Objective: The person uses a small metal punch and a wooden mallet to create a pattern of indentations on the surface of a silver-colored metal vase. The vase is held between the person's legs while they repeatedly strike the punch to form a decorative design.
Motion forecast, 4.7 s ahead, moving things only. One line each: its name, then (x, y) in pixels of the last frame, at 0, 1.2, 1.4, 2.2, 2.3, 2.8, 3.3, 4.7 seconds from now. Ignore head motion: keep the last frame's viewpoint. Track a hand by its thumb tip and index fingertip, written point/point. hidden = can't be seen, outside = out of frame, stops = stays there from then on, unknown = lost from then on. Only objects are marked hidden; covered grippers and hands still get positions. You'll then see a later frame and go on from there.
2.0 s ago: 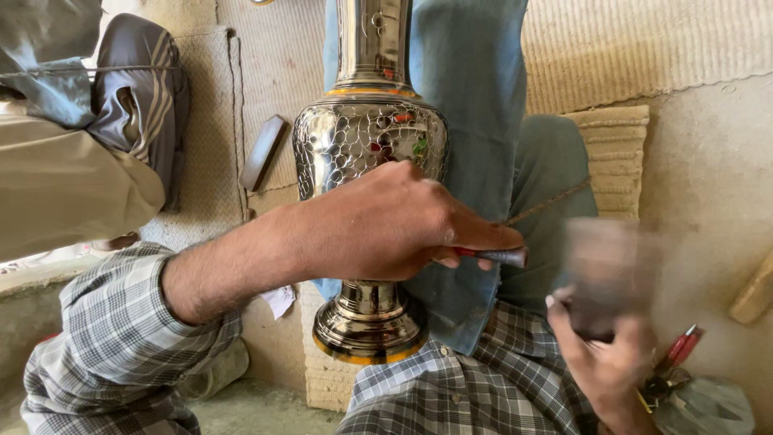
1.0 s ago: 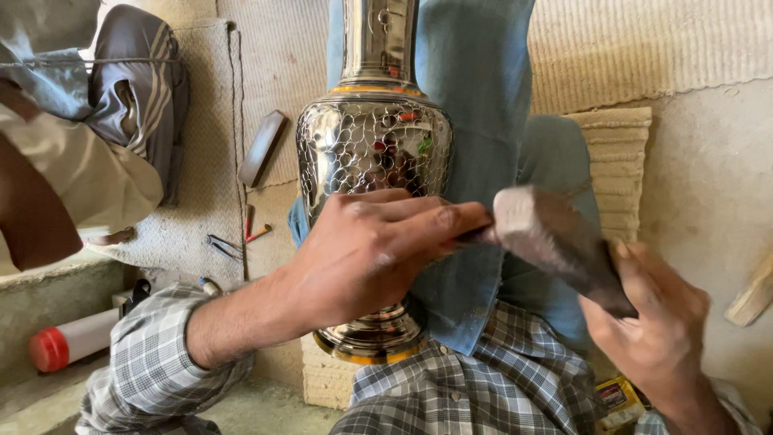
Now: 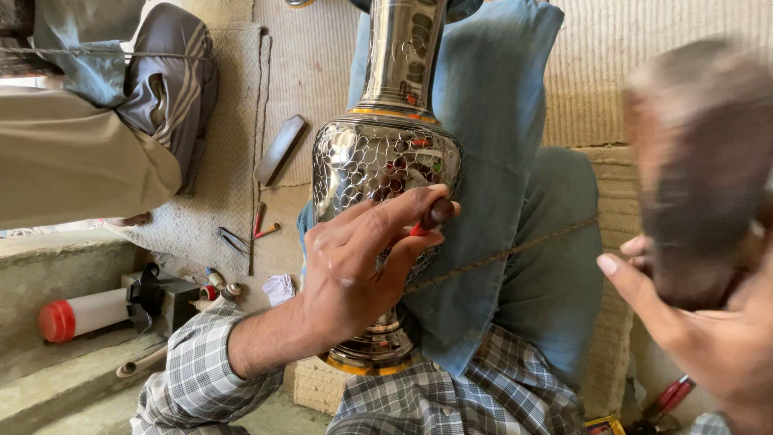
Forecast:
small metal punch with red band: (430, 219) (470, 248) (472, 248) (458, 232) (463, 253) (468, 263) (465, 243) (387, 226)
dark wooden mallet: (700, 175) (568, 255) (577, 255) (562, 247) (566, 258) (548, 289) (600, 244) (554, 201)
engraved silver metal vase: (388, 172) (376, 183) (378, 180) (367, 168) (366, 167) (371, 160) (367, 178) (373, 181)
left hand: (427, 237)/(429, 191) (436, 262)/(485, 226) (442, 265)/(487, 230) (438, 247)/(476, 219) (443, 267)/(493, 247) (443, 269)/(493, 266) (412, 246)/(473, 225) (395, 232)/(382, 215)
right hand: (609, 262)/(639, 244) (535, 296)/(554, 275) (538, 296)/(565, 272) (521, 285)/(554, 256) (517, 292)/(554, 266) (521, 309)/(557, 291) (535, 290)/(581, 256) (603, 252)/(557, 188)

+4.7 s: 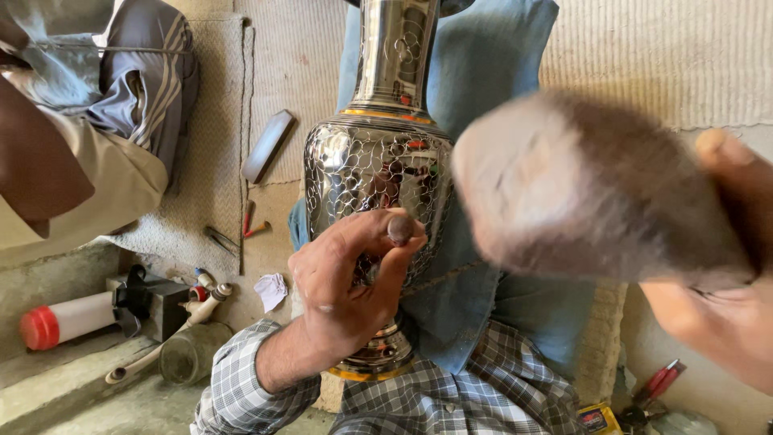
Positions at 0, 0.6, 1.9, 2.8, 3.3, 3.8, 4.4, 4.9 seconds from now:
small metal punch with red band: (400, 230) (418, 230) (471, 221) (484, 256) (421, 214) (347, 208) (382, 210) (436, 204)
dark wooden mallet: (598, 193) (547, 213) (657, 196) (602, 281) (574, 191) (523, 181) (533, 173) (609, 182)
engraved silver metal vase: (380, 175) (382, 170) (373, 169) (373, 161) (366, 171) (348, 164) (353, 162) (363, 165)
left hand: (408, 236)/(394, 217) (420, 237)/(420, 224) (424, 237)/(479, 194) (450, 268)/(517, 245) (402, 229)/(418, 188) (376, 217)/(334, 183) (395, 215)/(379, 176) (406, 228)/(440, 176)
right hand: (654, 252)/(609, 178) (627, 253)/(596, 172) (592, 268)/(629, 225) (566, 299)/(578, 298) (620, 243)/(650, 177) (675, 200)/(606, 134) (689, 205)/(630, 129) (627, 251)/(647, 178)

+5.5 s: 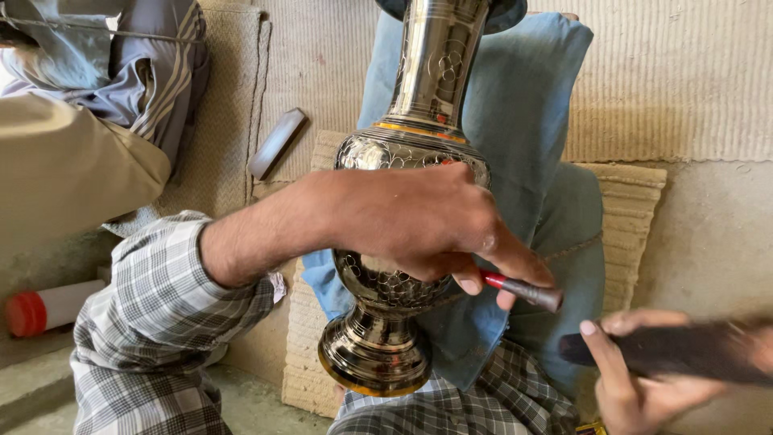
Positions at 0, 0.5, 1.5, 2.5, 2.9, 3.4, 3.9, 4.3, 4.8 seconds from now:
small metal punch with red band: (519, 289) (518, 270) (456, 211) (427, 214) (432, 204) (399, 204) (391, 224) (474, 193) (573, 247)
dark wooden mallet: (676, 350) (683, 286) (638, 157) (594, 170) (611, 137) (596, 69) (556, 191) (733, 304) (698, 308)
engraved silver metal vase: (411, 169) (414, 188) (420, 171) (417, 172) (425, 169) (430, 176) (436, 134) (438, 147) (431, 156)
left hand: (478, 300)/(552, 295) (454, 265)/(531, 245) (440, 230)/(458, 194) (441, 228)/(439, 197) (439, 217)/(440, 193) (435, 217)/(393, 195) (419, 229)/(387, 204) (468, 224)/(474, 191) (544, 277)/(625, 224)
right hand: (602, 332)/(717, 320) (590, 307)/(642, 284) (692, 243)/(661, 164) (758, 207)/(689, 159) (766, 239)/(737, 120) outside/(668, 125) (760, 242)/(631, 155) (604, 293)/(637, 289) (596, 335)/(621, 336)

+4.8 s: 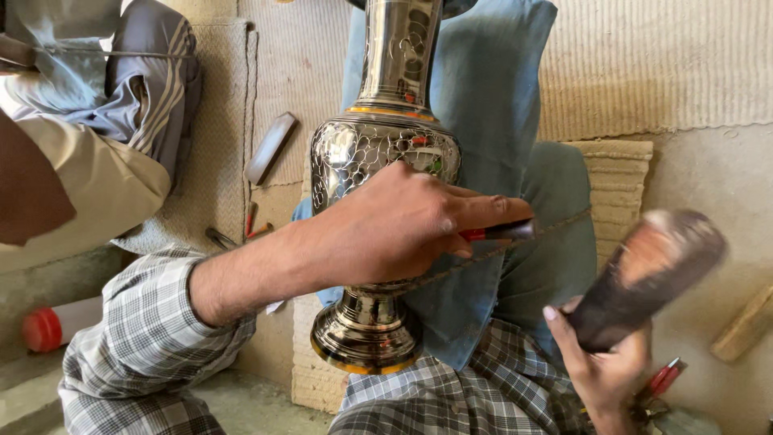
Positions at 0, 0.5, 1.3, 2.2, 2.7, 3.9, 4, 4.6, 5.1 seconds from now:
small metal punch with red band: (495, 232) (502, 242) (496, 229) (295, 314) hidden (236, 178) (256, 177) (422, 134) (437, 136)
dark wooden mallet: (643, 280) (626, 252) (587, 249) hidden hidden (722, 317) (735, 338) (643, 191) (577, 130)
engraved silver metal vase: (385, 160) (384, 164) (385, 162) (380, 178) (380, 178) (380, 178) (380, 178) (380, 162) (381, 160)
left hand: (474, 260)/(534, 208) (471, 268)/(527, 225) (470, 255)/(522, 202) (307, 308)/(286, 293) (357, 361)/(340, 346) (259, 189)/(222, 155) (284, 191)/(249, 151) (424, 154)/(426, 100) (417, 158)/(436, 103)
right hand: (556, 312)/(578, 312) (569, 301)/(622, 273) (578, 303)/(613, 266) (561, 308)/(613, 271) (566, 306)/(608, 274) (623, 305)/(690, 303) (604, 309)/(686, 303) (600, 262)/(672, 207) (636, 224)/(663, 114)

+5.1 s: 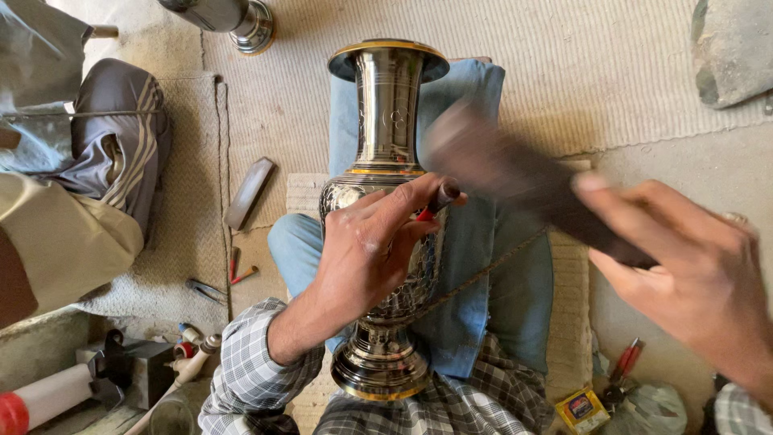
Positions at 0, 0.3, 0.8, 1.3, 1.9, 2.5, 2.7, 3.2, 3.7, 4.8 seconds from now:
small metal punch with red band: (437, 202) (406, 212) (406, 216) (432, 198) (284, 235) (306, 224) (301, 207) (320, 199) (323, 214) (342, 196)
dark wooden mallet: (537, 184) (525, 187) (534, 185) (570, 156) (626, 253) (600, 265) (621, 238) (602, 94) (358, 131) (460, 80)
engraved silver metal vase: (384, 217) (384, 218) (382, 220) (383, 218) (374, 233) (371, 236) (370, 233) (372, 225) (379, 223) (374, 217)
left hand: (421, 218)/(437, 180) (418, 217)/(403, 190) (418, 217)/(401, 190) (422, 218)/(438, 175) (302, 242)/(268, 213) (327, 238)/(292, 197) (330, 219)/(287, 187) (345, 211)/(302, 177) (354, 218)/(300, 199) (359, 211)/(332, 174)
right hand: (590, 249)/(597, 175) (611, 237)/(566, 151) (645, 241)/(582, 164) (628, 230)/(616, 145) (544, 273)/(561, 271) (527, 308)/(562, 269) (537, 294)/(575, 250) (537, 221)/(558, 185) (452, 153)/(344, 70) (576, 115)/(463, 51)

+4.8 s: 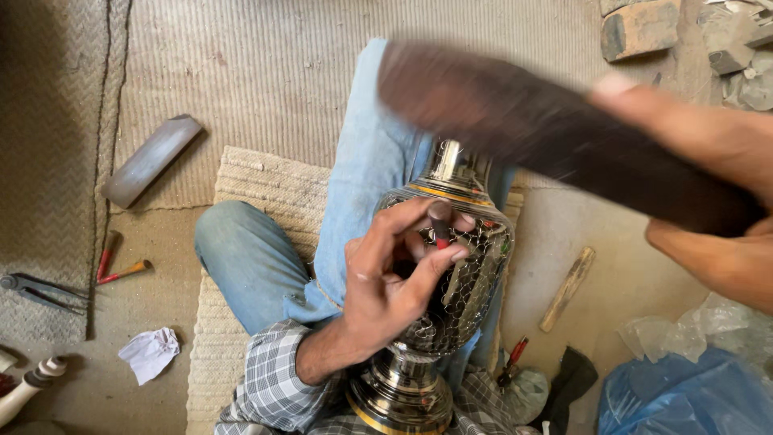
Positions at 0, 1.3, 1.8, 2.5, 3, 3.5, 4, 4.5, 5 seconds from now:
small metal punch with red band: (441, 227) (520, 265) (450, 215) (422, 236) (405, 247) (426, 242) (470, 238) (439, 239) (414, 248)
dark wooden mallet: (565, 139) (682, 260) (629, 238) (538, 191) (502, 171) (545, 202) (629, 180) (691, 123) (523, 165)
left hand: (457, 247)/(436, 202) (497, 282)/(549, 244) (463, 248)/(464, 195) (439, 247)/(417, 212) (437, 258)/(393, 241) (443, 252)/(414, 225) (464, 266)/(468, 213) (443, 261)/(443, 217) (435, 260)/(413, 234)
right hand: (660, 204)/(604, 124) (627, 309)/(662, 271) (612, 283)/(686, 216) (632, 201)/(561, 140) (637, 193)/(536, 155) (640, 204)/(548, 159) (671, 260)/(621, 187) (650, 231)/(663, 217) (604, 213)/(529, 130)

